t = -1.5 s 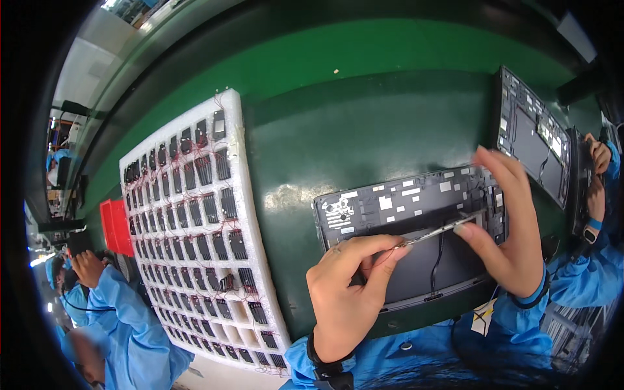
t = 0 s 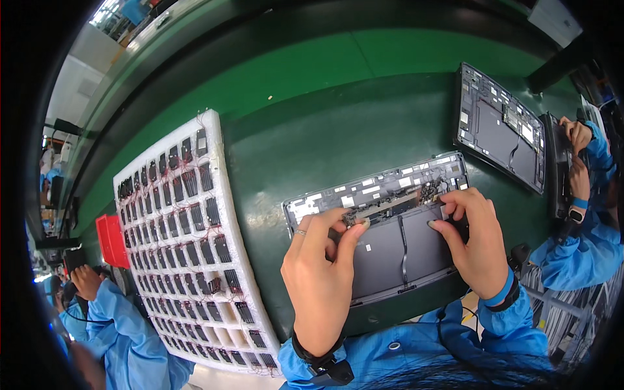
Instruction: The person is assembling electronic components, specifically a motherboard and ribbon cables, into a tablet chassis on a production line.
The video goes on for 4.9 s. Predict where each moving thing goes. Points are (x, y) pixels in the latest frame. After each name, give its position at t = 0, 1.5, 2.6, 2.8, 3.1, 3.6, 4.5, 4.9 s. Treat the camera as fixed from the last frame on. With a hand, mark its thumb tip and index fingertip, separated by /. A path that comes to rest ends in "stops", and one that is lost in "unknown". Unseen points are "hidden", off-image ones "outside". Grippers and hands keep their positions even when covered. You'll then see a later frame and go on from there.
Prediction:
left hand: (358, 227)/(341, 222) (357, 224)/(345, 192) (395, 253)/(375, 214) (392, 252)/(376, 212) (381, 258)/(385, 211) (390, 267)/(370, 222) (395, 249)/(374, 211) (346, 301)/(296, 266)
right hand: (437, 231)/(444, 201) (446, 214)/(427, 167) (413, 248)/(407, 201) (410, 250)/(397, 208) (473, 208)/(453, 181) (459, 229)/(452, 207) (422, 235)/(406, 202) (464, 234)/(464, 195)

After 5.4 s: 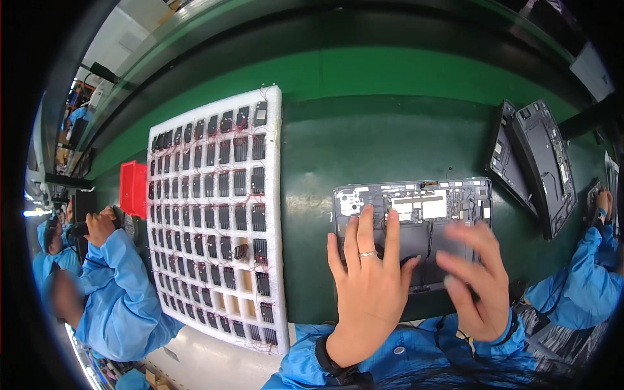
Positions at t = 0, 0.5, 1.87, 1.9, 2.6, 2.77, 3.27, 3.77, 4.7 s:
gray tablet chassis: (415, 239) (415, 239) (415, 239) (415, 239) (413, 216) (413, 212) (439, 237) (478, 270) (465, 270)
left hand: (412, 258)/(393, 213) (337, 246)/(315, 210) (380, 251)/(356, 204) (371, 253)/(337, 206) (319, 265)/(300, 228) (313, 259)/(296, 221) (322, 263)/(310, 214) (358, 317)/(349, 252) (353, 316)/(352, 250)
right hand: (444, 288)/(440, 257) outside (434, 239)/(440, 204) (437, 243)/(447, 206) (480, 230)/(500, 191) (482, 228)/(501, 186) (497, 260)/(515, 214) (538, 277)/(556, 238) (538, 274)/(553, 235)

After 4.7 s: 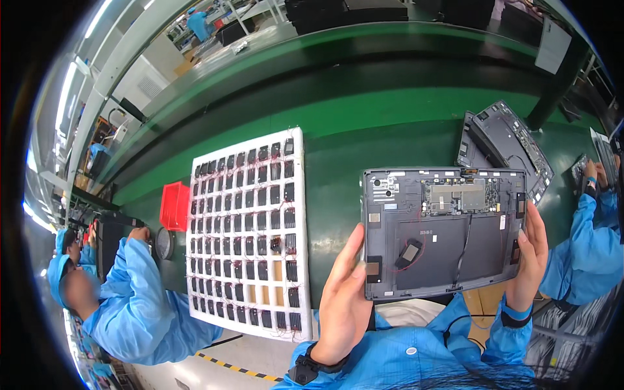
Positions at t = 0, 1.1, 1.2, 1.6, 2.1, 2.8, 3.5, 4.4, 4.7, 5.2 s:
gray tablet chassis: (445, 232) (417, 230) (414, 231) (412, 231) (412, 231) (411, 234) (357, 116) (346, 91) stops
gray tablet chassis: (512, 146) (512, 146) (512, 146) (512, 146) (512, 146) (512, 146) (512, 146) (507, 152) (437, 211) (422, 231)
left hand: (361, 265)/(357, 227) (361, 252)/(349, 230) (364, 254)/(352, 232) (407, 244)/(393, 211) (402, 254)/(382, 220) (362, 267)/(347, 240) (300, 131)/(300, 119) (305, 128)/(302, 110) (281, 266)/(286, 236) (261, 299)/(247, 280)
right hand: (522, 236)/(528, 203) (478, 224)/(481, 196) (474, 226)/(478, 198) (447, 226)/(442, 198) (447, 229)/(445, 199) (455, 240)/(457, 219) (521, 187)/(530, 170) (540, 204)/(537, 193) (499, 235)/(494, 211) (484, 229)/(487, 210)

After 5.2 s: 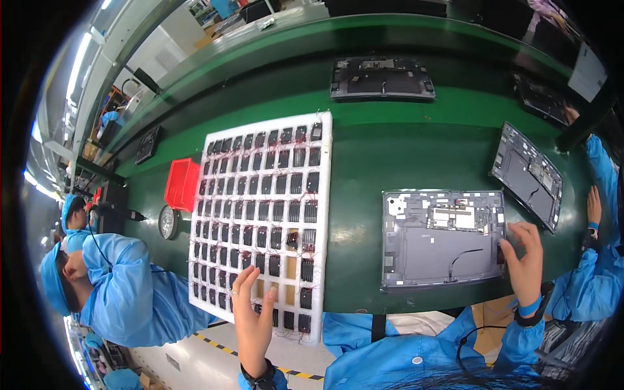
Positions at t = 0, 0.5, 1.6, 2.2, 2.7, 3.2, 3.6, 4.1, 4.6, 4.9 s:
tablet motherboard: (459, 217) (459, 217) (459, 217) (459, 217) (459, 217) (459, 217) (459, 217) (459, 217) (450, 225) (447, 225)
small black speaker with wires: hidden hidden (333, 256) (401, 253) (404, 253) (398, 249) (393, 247) (388, 244) (393, 242) (396, 241)
left hand: (269, 293)/(256, 271) (284, 291)/(274, 269) (328, 271)/(324, 261) (384, 242)/(387, 228) (404, 257)/(409, 252) (402, 248)/(401, 237) (397, 257)/(405, 239) (418, 238)/(417, 234) (414, 227)/(414, 220) (416, 226)/(419, 221)
right hand: (507, 245)/(512, 226) (484, 236)/(479, 217) (422, 270)/(408, 250) (411, 259)/(410, 245) (423, 245)/(418, 231) (429, 242)/(430, 241) (420, 246)/(424, 244) (429, 234)/(431, 229) (447, 236)/(449, 210) (445, 240)/(445, 206)

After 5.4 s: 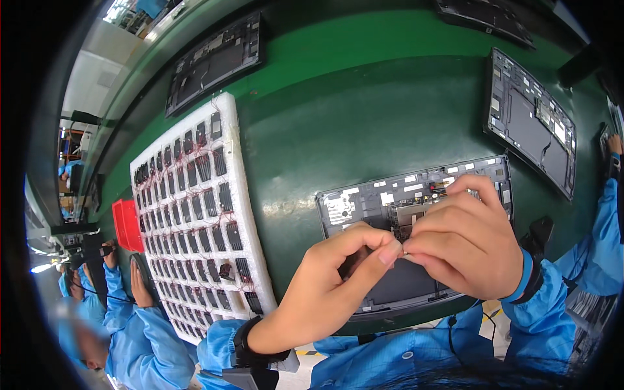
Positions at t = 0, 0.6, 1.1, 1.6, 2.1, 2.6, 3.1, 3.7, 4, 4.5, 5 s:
left hand: (390, 255)/(392, 249) (394, 258)/(399, 252) (377, 243)/(374, 234) (378, 240)/(376, 230) (378, 240)/(376, 232) (380, 238)/(378, 229) (381, 238)/(377, 229) (382, 244)/(377, 234) (384, 237)/(382, 226) (384, 238)/(386, 228) (379, 240)/(381, 231)
right hand: (414, 259)/(412, 243) (418, 254)/(415, 247) (420, 244)/(422, 209) (428, 246)/(423, 198) (428, 245)/(424, 198) (426, 247)/(424, 198) (429, 242)/(423, 196) (430, 242)/(422, 199) stops

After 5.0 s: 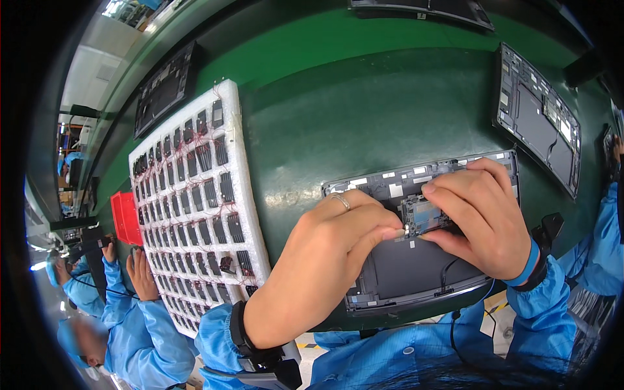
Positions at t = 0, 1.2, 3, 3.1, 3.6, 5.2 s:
tablet motherboard: (429, 214) (442, 197) (442, 197) (442, 197) (442, 197) (451, 225)
gray tablet chassis: (421, 8) (421, 8) (499, 63) (507, 73) (525, 103) (525, 103)
left hand: (387, 232)/(388, 223) (405, 252)/(399, 232) (398, 116)/(397, 127) (417, 119)/(414, 129) (449, 101)/(445, 108) (391, 246)/(393, 243)
right hand: (438, 236)/(429, 192) (436, 242)/(435, 230) (569, 162)/(573, 121) (570, 169)/(573, 131) (586, 176)/(598, 153) (447, 255)/(435, 199)

